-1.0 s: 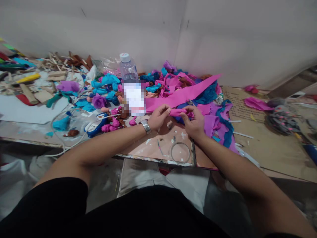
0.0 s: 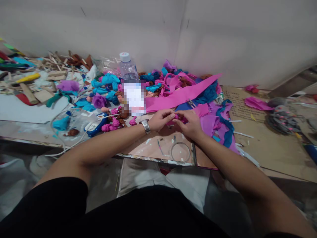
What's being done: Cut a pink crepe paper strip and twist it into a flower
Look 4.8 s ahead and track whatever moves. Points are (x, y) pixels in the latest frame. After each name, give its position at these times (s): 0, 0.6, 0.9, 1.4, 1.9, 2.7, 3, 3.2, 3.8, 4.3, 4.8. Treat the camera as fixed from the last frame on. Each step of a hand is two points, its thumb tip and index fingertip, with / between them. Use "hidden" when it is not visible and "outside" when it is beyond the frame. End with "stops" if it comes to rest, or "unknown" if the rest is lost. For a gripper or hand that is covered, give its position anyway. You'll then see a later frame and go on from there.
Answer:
right hand: (172, 121)/(172, 113) (172, 121)/(171, 112) (172, 120)/(171, 113) (172, 122)/(173, 116) (178, 115)/(179, 112) (175, 116)/(176, 113) (172, 120)/(173, 114) (171, 122)/(173, 115) (172, 121)/(172, 114) (172, 121)/(172, 113) (174, 119)/(176, 115)

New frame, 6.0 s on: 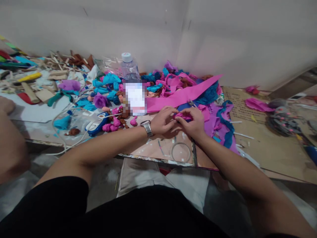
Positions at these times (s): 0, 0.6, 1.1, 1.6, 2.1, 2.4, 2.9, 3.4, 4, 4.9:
left hand: (177, 122)/(180, 115) (177, 116)/(177, 113) (177, 116)/(178, 113) (176, 114)/(178, 112) (176, 115)/(178, 113) (177, 117)/(178, 114) (177, 115)/(176, 113) (178, 118)/(179, 113) (175, 113)/(175, 109) (174, 115)/(178, 111)

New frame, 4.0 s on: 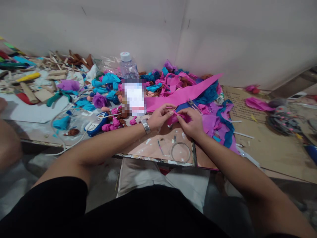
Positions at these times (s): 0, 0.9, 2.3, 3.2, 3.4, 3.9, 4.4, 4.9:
left hand: (175, 112)/(175, 108) (174, 115)/(178, 111) (174, 115)/(176, 112) (173, 116)/(177, 109) (174, 118)/(179, 108) (176, 121)/(178, 108) (174, 114)/(174, 107) (175, 116)/(177, 110)

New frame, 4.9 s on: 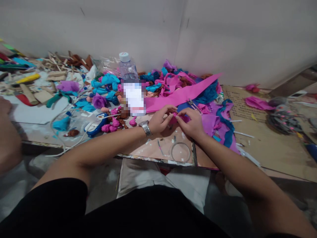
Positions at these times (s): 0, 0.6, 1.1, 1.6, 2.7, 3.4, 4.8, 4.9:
left hand: (174, 116)/(176, 110) (174, 115)/(175, 99) (174, 116)/(175, 98) (174, 118)/(178, 104) (173, 113)/(174, 108) (174, 114)/(174, 112) stops
right hand: (176, 116)/(178, 117) (175, 117)/(177, 117) (175, 117)/(173, 111) (174, 119)/(174, 116) stops

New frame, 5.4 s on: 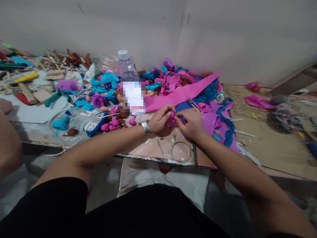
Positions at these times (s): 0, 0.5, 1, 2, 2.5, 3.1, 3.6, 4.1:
left hand: (172, 113)/(174, 112) (175, 115)/(176, 112) (174, 115)/(176, 111) (173, 115)/(176, 110) (173, 114)/(175, 111) (174, 115)/(178, 106) (175, 116)/(179, 105) (173, 108)/(168, 115)
right hand: (175, 118)/(175, 118) (176, 118)/(176, 117) (175, 117)/(176, 115) (175, 115)/(176, 115) (175, 115)/(178, 117) (175, 116)/(173, 111) (175, 117)/(171, 113) (181, 111)/(181, 106)

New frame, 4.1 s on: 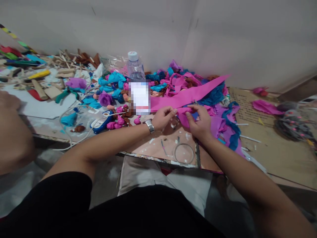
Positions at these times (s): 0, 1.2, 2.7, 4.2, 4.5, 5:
left hand: (178, 110)/(173, 116) (182, 116)/(181, 112) (179, 113)/(178, 114) (180, 115)/(179, 116) stops
right hand: (186, 113)/(187, 108) (180, 117)/(180, 111) (182, 118)/(182, 117) (181, 118)/(182, 120) (181, 118)/(183, 119) (180, 119)/(181, 116)

